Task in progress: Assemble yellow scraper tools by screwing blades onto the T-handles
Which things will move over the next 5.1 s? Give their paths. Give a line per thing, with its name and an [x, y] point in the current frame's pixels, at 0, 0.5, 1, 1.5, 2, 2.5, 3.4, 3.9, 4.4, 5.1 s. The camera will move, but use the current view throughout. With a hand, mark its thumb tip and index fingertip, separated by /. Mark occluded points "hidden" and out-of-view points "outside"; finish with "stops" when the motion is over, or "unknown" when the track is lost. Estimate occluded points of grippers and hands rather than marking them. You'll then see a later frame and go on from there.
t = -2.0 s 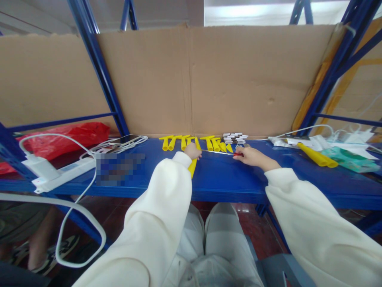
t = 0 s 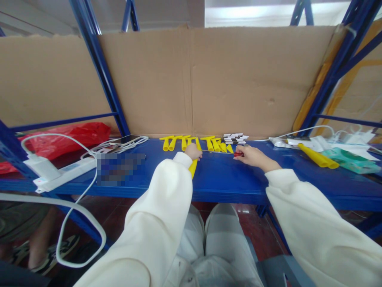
yellow T-handle scraper: [194, 164] [194, 164] [194, 164] [194, 164] [194, 164] [194, 164] [195, 164] [196, 162] [202, 159] [204, 159]
red-handled screwdriver: [236, 155] [237, 155] [237, 155] [237, 155] [237, 155] [237, 154] [241, 155] [252, 155] stops
left hand: [199, 154]/[201, 157] [199, 154]/[201, 157] [199, 155]/[201, 156] [199, 155]/[201, 156] [199, 155]/[201, 157] [199, 155]/[201, 157] [201, 155]/[202, 156] [203, 151]/[203, 153] [207, 153]/[202, 145] [212, 154]/[207, 145]
right hand: [235, 156]/[237, 156] [234, 156]/[236, 156] [234, 157]/[237, 158] [234, 156]/[236, 158] [234, 156]/[237, 157] [234, 156]/[237, 158] [238, 157]/[240, 159] [252, 156]/[250, 156] stops

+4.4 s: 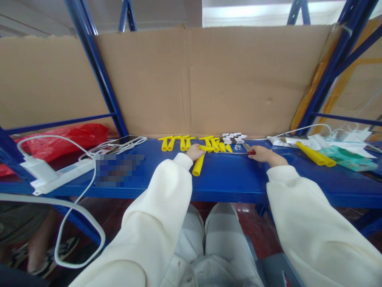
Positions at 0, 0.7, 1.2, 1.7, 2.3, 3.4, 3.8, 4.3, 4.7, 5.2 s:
yellow T-handle scraper: [201, 159] [203, 158] [202, 158] [201, 159] [200, 155] [197, 149] [199, 150] [204, 149] [210, 148] [212, 142]
left hand: [206, 153]/[201, 145] [211, 153]/[206, 145] [213, 156]/[205, 145] [209, 156]/[204, 144] [204, 148]/[204, 140] [201, 145]/[203, 136] [204, 145]/[206, 136] [204, 150]/[209, 142] [208, 152]/[213, 144] [209, 152]/[215, 146]
right hand: [249, 155]/[247, 153] [248, 155]/[248, 154] [247, 154]/[246, 152] [243, 152]/[240, 151] [214, 156]/[208, 155] [213, 156]/[210, 157] [216, 149]/[214, 150] [220, 141]/[223, 144] [218, 143]/[220, 145] [219, 145]/[221, 147]

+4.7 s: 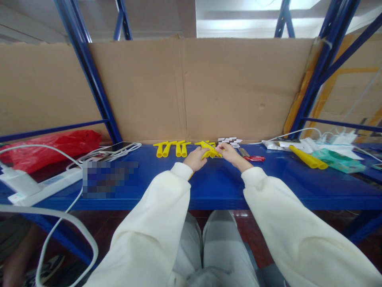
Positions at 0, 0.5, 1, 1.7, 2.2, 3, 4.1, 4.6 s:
yellow T-handle scraper: [207, 154] [208, 148] [207, 148] [207, 147] [208, 147] [206, 149] [194, 157] [194, 158]
left hand: [204, 158]/[209, 150] [205, 158]/[211, 151] [205, 158]/[212, 152] [204, 157]/[212, 150] [205, 156]/[212, 148] [202, 156]/[213, 149] [199, 154]/[196, 142] [200, 156]/[197, 145]

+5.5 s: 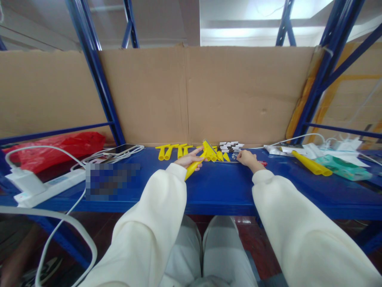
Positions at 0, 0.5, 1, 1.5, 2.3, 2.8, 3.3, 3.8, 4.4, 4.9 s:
yellow T-handle scraper: [199, 160] [200, 162] [200, 162] [202, 165] [203, 165] [204, 164] [205, 165] [205, 164] [193, 161] [193, 161]
left hand: [205, 160]/[205, 146] [207, 162]/[207, 149] [207, 162]/[207, 150] [209, 164]/[210, 151] [211, 162]/[212, 150] [213, 162]/[214, 150] [214, 163]/[216, 150] [214, 159]/[214, 146] [199, 153]/[194, 145] [200, 155]/[196, 146]
right hand: [238, 158]/[237, 160] [238, 159]/[237, 160] [222, 148]/[221, 150] [214, 151]/[215, 153] [214, 149]/[217, 152] [213, 149]/[217, 149] [214, 150]/[217, 151] [217, 145]/[219, 148] [244, 162]/[246, 164] [245, 167]/[247, 166]

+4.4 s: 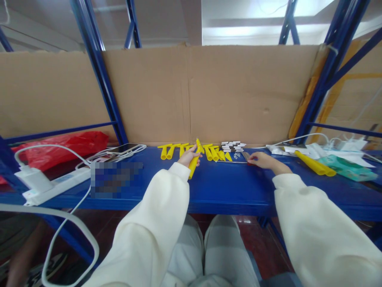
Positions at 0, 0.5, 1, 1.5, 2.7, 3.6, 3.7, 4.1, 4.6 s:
red-handled screwdriver: [249, 163] [250, 163] [244, 158] stops
right hand: [246, 161]/[248, 163] [247, 166]/[249, 165] [242, 161]/[243, 160] stops

